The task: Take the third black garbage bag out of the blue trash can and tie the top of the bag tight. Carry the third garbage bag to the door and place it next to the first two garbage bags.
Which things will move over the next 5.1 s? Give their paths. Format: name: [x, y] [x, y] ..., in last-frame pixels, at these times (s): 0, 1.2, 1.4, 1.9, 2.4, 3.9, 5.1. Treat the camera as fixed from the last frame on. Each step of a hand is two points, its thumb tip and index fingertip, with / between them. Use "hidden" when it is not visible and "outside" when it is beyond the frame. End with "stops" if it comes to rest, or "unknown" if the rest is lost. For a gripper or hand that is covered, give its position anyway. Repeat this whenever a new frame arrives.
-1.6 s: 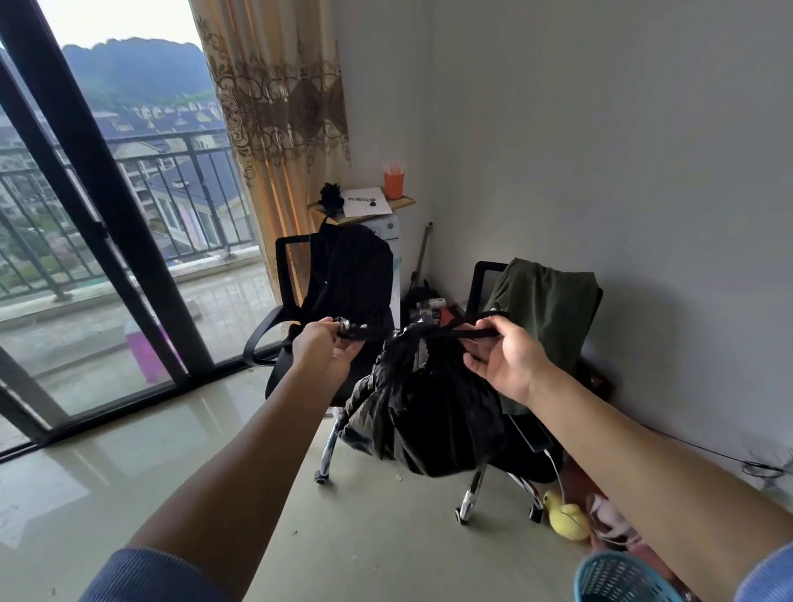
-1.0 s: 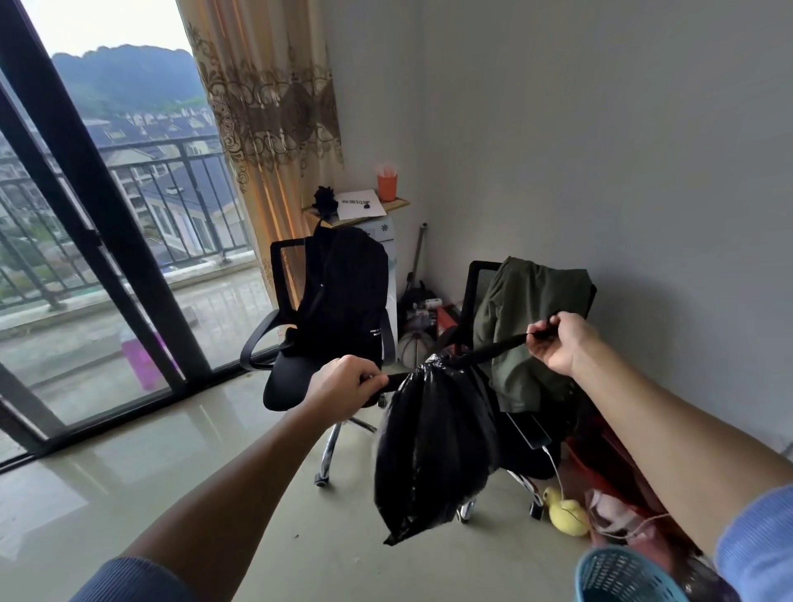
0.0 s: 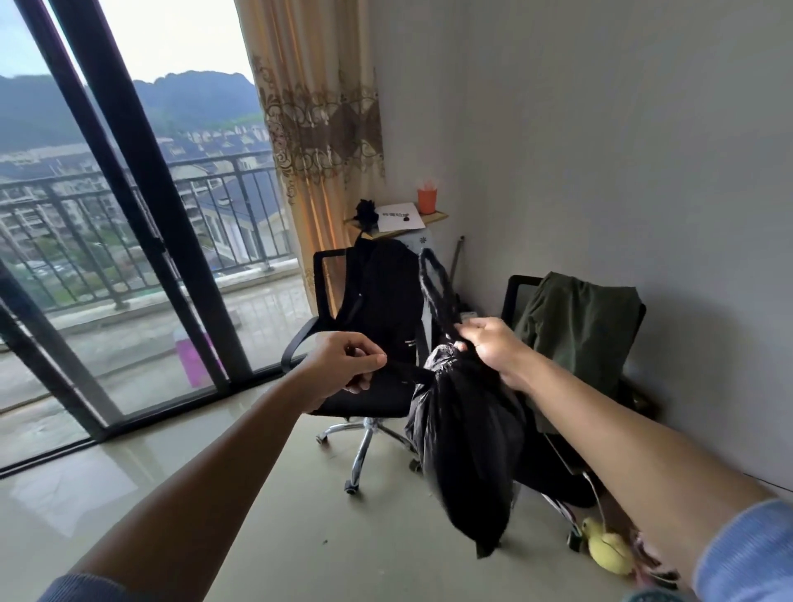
black garbage bag: [467, 443] [465, 462] [460, 458] [466, 473] [464, 446] [477, 436] hidden
left hand: [384, 362]/[383, 364] [453, 399]/[447, 385] [464, 400]/[460, 408] [474, 384]/[475, 388] [493, 377]/[492, 380] [421, 360]/[421, 366] outside
right hand: [453, 325]/[455, 344] [485, 351]/[482, 370] [489, 326]/[475, 351] [502, 352]/[499, 371] [517, 344]/[520, 343] [528, 334]/[530, 340] unknown

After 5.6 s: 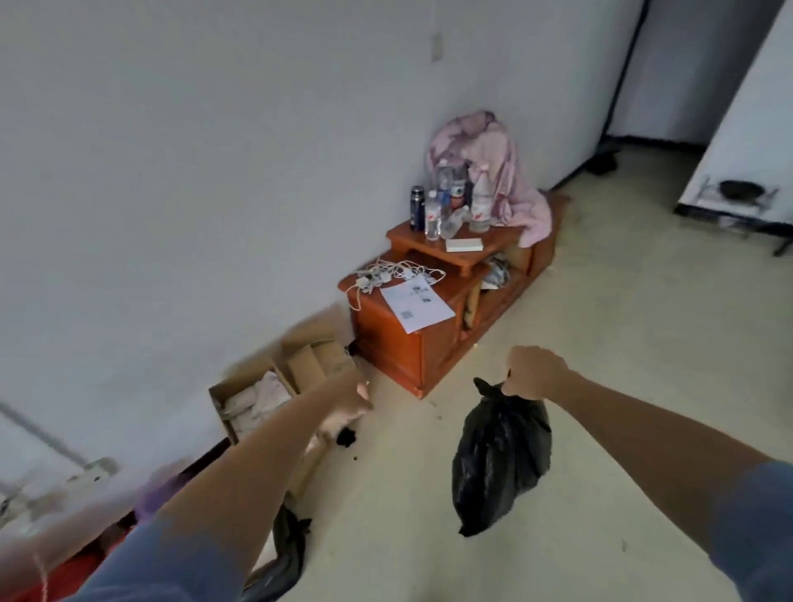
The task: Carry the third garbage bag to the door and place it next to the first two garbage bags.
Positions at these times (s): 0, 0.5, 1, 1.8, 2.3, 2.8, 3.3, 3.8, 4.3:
black garbage bag: [501, 454] [618, 354] [679, 255] [722, 171] [726, 140] [713, 115] [697, 112] [677, 107] [661, 97]
left hand: [370, 410]/[368, 406] [529, 300]/[523, 305] [604, 230]/[597, 233] [668, 152]/[662, 156] [675, 132]/[670, 136] [675, 108]/[672, 110] [668, 98]/[664, 101] [644, 95]/[643, 96] [639, 92]/[637, 94]
right hand: [512, 388]/[519, 382] [645, 307]/[645, 302] [695, 237]/[700, 238] [735, 152]/[735, 151] [734, 127]/[735, 126] [725, 104]/[726, 103] [703, 102]/[703, 104] [685, 99]/[687, 95] [667, 94]/[670, 94]

